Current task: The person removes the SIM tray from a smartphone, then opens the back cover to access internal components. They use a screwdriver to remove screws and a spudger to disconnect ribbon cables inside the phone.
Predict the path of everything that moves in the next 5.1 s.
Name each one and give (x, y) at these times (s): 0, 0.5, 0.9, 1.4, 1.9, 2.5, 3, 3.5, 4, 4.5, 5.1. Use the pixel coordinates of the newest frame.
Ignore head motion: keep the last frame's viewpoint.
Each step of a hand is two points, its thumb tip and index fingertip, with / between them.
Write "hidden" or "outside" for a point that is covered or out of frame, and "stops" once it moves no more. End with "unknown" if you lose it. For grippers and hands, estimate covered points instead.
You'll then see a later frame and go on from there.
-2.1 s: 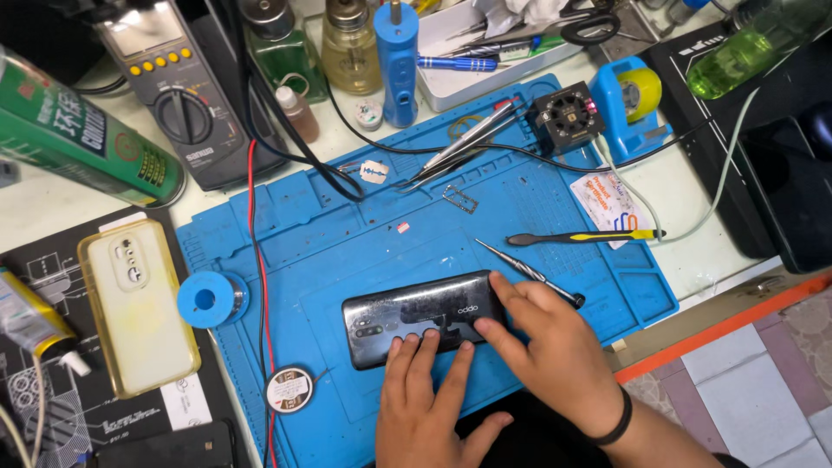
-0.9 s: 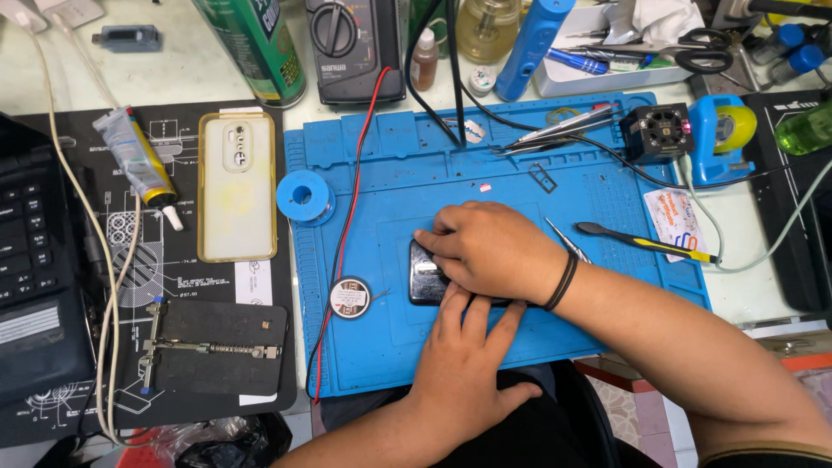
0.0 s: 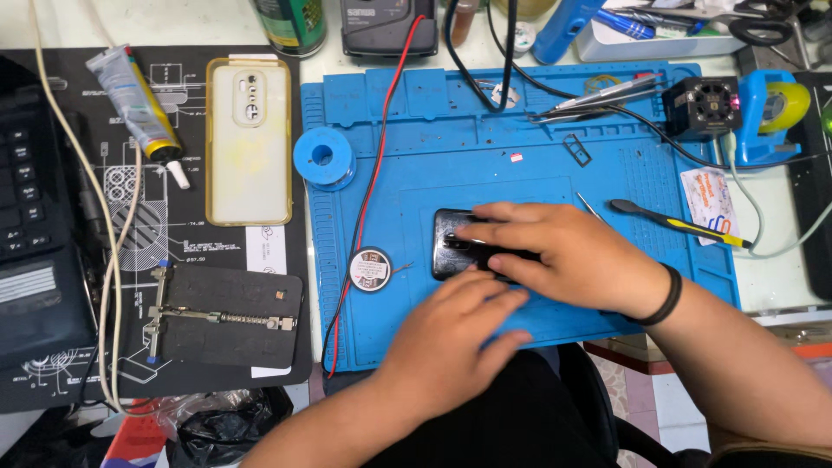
black smartphone: (497, 246) (484, 248) (483, 250) (498, 251) (492, 249) (492, 256) (493, 256) (499, 256) (493, 257) (496, 252) (548, 312)
silver precision screwdriver: (589, 208) (589, 208) (589, 208) (589, 208) (589, 208) (620, 238) (609, 233) (600, 230) stops
left hand: (523, 343)/(520, 291) (442, 280)/(445, 230) (447, 289)/(444, 231) (423, 282)/(450, 217) (519, 329)/(530, 260) (533, 367)/(531, 264) (541, 366)/(532, 260) (535, 366)/(533, 262) (533, 370)/(532, 267) (536, 304)/(525, 242) (530, 329)/(540, 294)
right hand: (497, 269)/(463, 235) (508, 293)/(503, 217) (492, 290)/(507, 224) (544, 287)/(539, 226) (561, 317)/(567, 284) (568, 262)/(570, 237) (546, 240)/(529, 226) (583, 247)/(570, 229) (587, 254)/(574, 230) (541, 287)/(575, 215) (544, 331)/(562, 298)

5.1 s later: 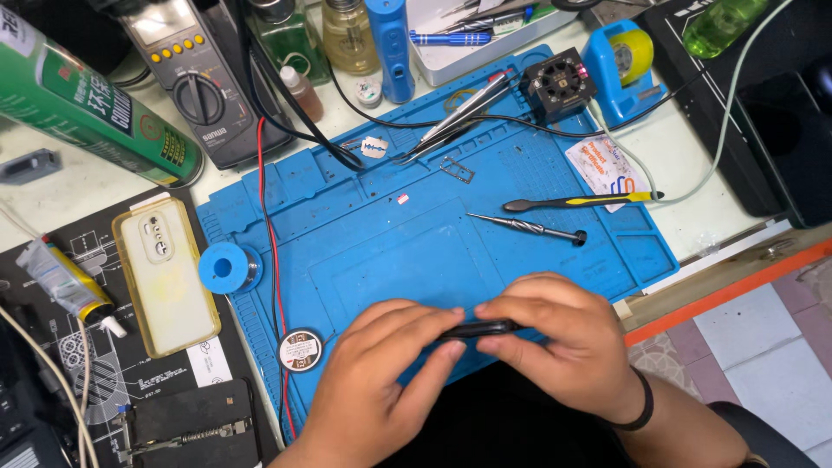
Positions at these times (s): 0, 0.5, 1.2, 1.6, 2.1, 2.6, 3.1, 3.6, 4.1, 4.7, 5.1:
black smartphone: (476, 330) (467, 357) (457, 370) (459, 350) (387, 299) (385, 312) (408, 321) (435, 329) (457, 310) (451, 320) (457, 317)
left hand: (459, 355)/(456, 319) (460, 371)/(444, 339) (454, 377)/(445, 351) (453, 360)/(428, 340) (362, 300)/(368, 285) (404, 314)/(373, 270) (427, 332)/(397, 276) (460, 349)/(416, 285) (462, 334)/(430, 284) (452, 365)/(456, 298) (463, 387)/(464, 280)
right hand: (486, 346)/(488, 311) (490, 374)/(490, 332) (464, 384)/(468, 350) (467, 367)/(462, 324) (449, 370)/(446, 320) (454, 360)/(455, 346) (443, 334)/(438, 304) (486, 323)/(486, 289) (484, 300)/(495, 289) (466, 295)/(492, 274) (480, 275)/(484, 249)

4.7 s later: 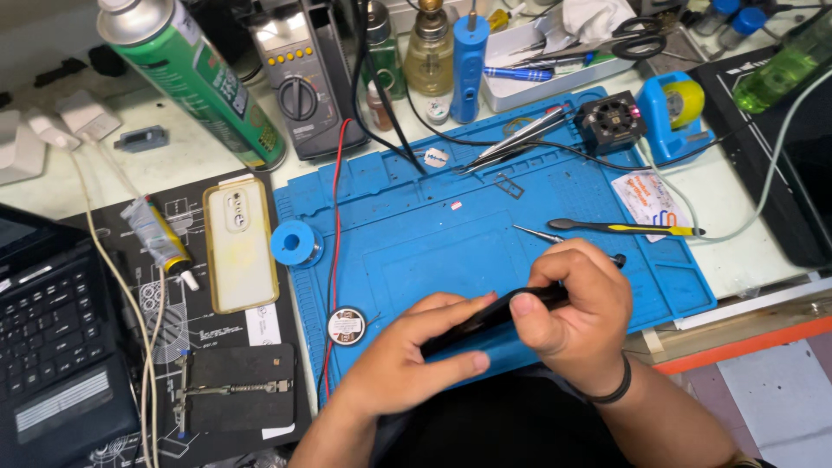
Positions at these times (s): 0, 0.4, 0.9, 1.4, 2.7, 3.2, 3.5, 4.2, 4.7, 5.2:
black smartphone: (491, 319) (496, 317) (479, 307) (421, 312) (469, 366) (428, 358) (411, 357) (412, 355) (414, 355) (472, 372)
black SIM tray: (508, 186) (508, 186) (508, 186) (508, 186) (508, 186) (508, 186) (467, 265) (472, 263) (475, 261) hidden
small red and white SIM card: (456, 205) (456, 205) (456, 205) (456, 205) (466, 206) (477, 253) (469, 266) (471, 266) (472, 262) hidden
left hand: (486, 364)/(497, 301) (494, 384)/(505, 287) (432, 320)/(474, 268) (443, 351)/(416, 280) (473, 412)/(438, 327) (458, 421)/(407, 329) (434, 414)/(406, 326) (433, 414)/(409, 327) (436, 414)/(409, 325) (448, 418)/(444, 343)
right hand: (511, 294)/(536, 280) (525, 279)/(531, 257) (471, 338)/(523, 214) (508, 277)/(506, 255) (473, 208)/(472, 198) (487, 249)/(473, 248) (474, 267)/(463, 258) (501, 286)/(474, 264) (500, 291)/(480, 261) (474, 265)/(473, 260)

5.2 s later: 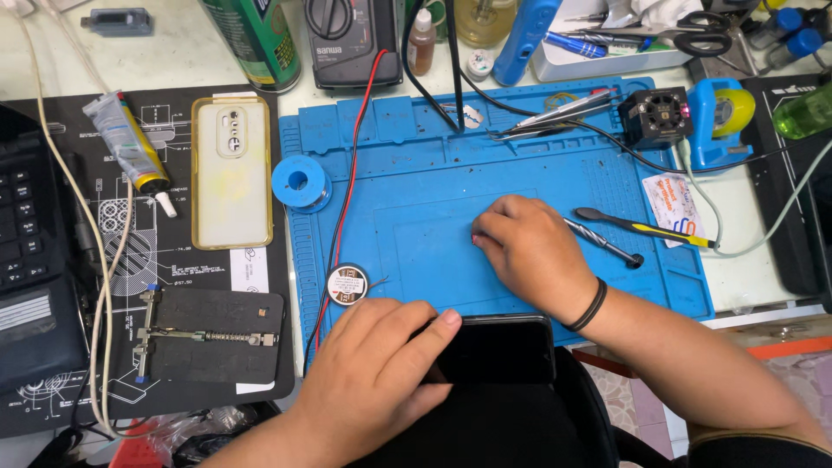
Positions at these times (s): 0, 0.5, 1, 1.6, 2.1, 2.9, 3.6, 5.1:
black smartphone: (474, 351) (465, 339) (471, 339) hidden hidden (473, 316) (490, 311) (414, 267)
black SIM tray: hidden hidden hidden hidden hidden (533, 297) (535, 279) hidden
left hand: (438, 392)/(454, 318) (434, 352)/(471, 326) (444, 351)/(480, 324) (442, 369)/(483, 340) (431, 352)/(476, 315) (444, 351)/(493, 314) (436, 327)/(482, 268) (474, 316)/(409, 229)
right hand: (478, 241)/(479, 235) (548, 314)/(545, 302) (541, 340)/(536, 328) (524, 370)/(512, 352) (497, 337)/(497, 319) (528, 313)/(544, 287) (524, 315)/(552, 254) (492, 333)/(495, 318)

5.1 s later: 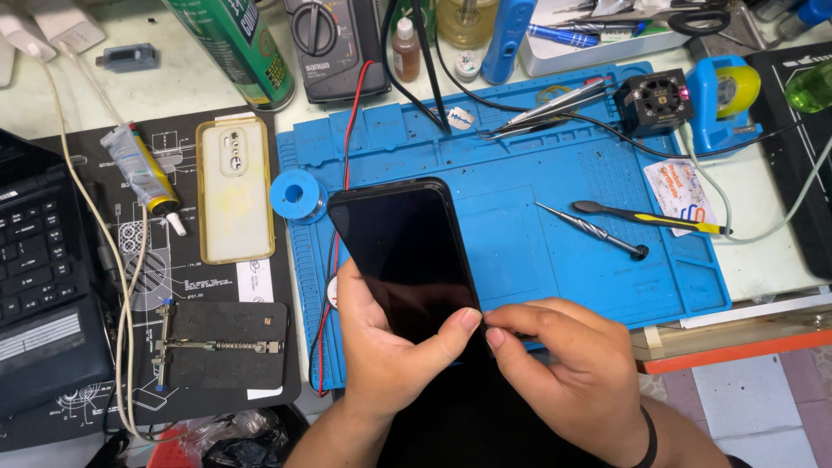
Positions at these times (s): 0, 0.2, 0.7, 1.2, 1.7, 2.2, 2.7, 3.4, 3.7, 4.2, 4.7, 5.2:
black smartphone: (410, 270) (411, 267) (414, 275) (417, 281) (411, 272) (405, 278) (394, 289) (370, 285) (363, 286) (349, 297) (366, 273) (351, 308)
black SIM tray: hidden (490, 328) (497, 340) (501, 337) (492, 329) (533, 323) (528, 341) (482, 362) (476, 364) (472, 359) (478, 327) (475, 344)
small red and white SIM card: hidden (486, 328) (486, 329) (486, 329) (485, 330) (517, 323) (511, 344) (467, 365) (461, 366) (465, 359) (466, 325) (473, 344)
left hand: (471, 315)/(403, 233) (467, 314)/(404, 235) (466, 320)/(410, 240) (472, 321)/(414, 245) (467, 313)/(403, 241) (446, 319)/(402, 242) (408, 333)/(394, 237) (379, 308)/(370, 243) (373, 309)/(363, 248) (360, 319)/(347, 255) (385, 283)/(351, 255) (378, 322)/(341, 267)
right hand: (492, 332)/(494, 317) (494, 329)/(495, 316) (514, 359)/(493, 329) (506, 344)/(492, 319) (496, 329)/(493, 316) (529, 324)/(527, 307) (526, 344)/(521, 330) (482, 363)/(475, 349) (478, 365)/(471, 351) (480, 357)/(474, 347) (476, 325)/(478, 311) (483, 342)/(489, 328)

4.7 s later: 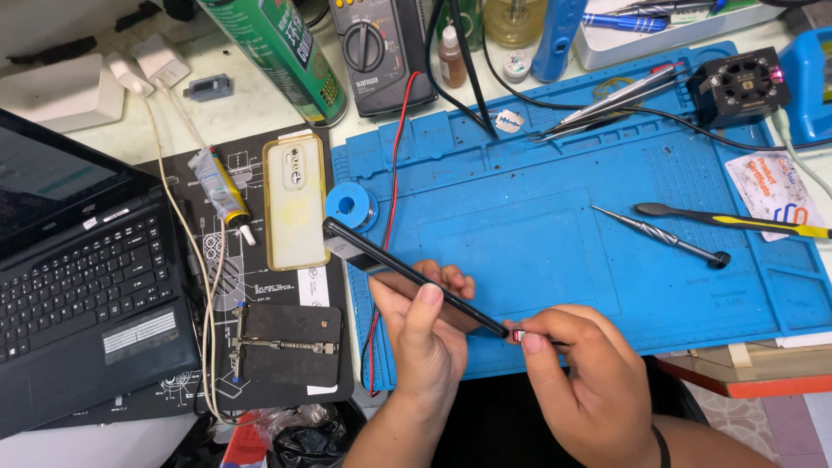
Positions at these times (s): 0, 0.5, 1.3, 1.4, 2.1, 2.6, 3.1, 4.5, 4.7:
black smartphone: (416, 279) (401, 315) (402, 335) (403, 335) (416, 315) (424, 298) (457, 292) (456, 279) (451, 279)
black SIM tray: (530, 338) (527, 356) hidden hidden hidden hidden hidden (540, 310) (538, 310)
small red and white SIM card: (517, 335) (524, 356) hidden hidden hidden hidden hidden hidden hidden
left hand: (434, 291)/(403, 262) (426, 330)/(392, 274) (425, 368)/(394, 286) (426, 368)/(395, 286) (458, 323)/(403, 280) (495, 315)/(426, 289) (534, 315)/(467, 273) (512, 291)/(454, 263) (510, 289)/(454, 267)
right hand: (528, 336)/(531, 321) (535, 354)/(542, 340) (550, 370)/(563, 354) (554, 371)/(568, 354) (534, 341)/(545, 331) (519, 335)/(529, 321) (536, 343)/(540, 324) (544, 315)/(558, 302) (542, 316)/(553, 303)

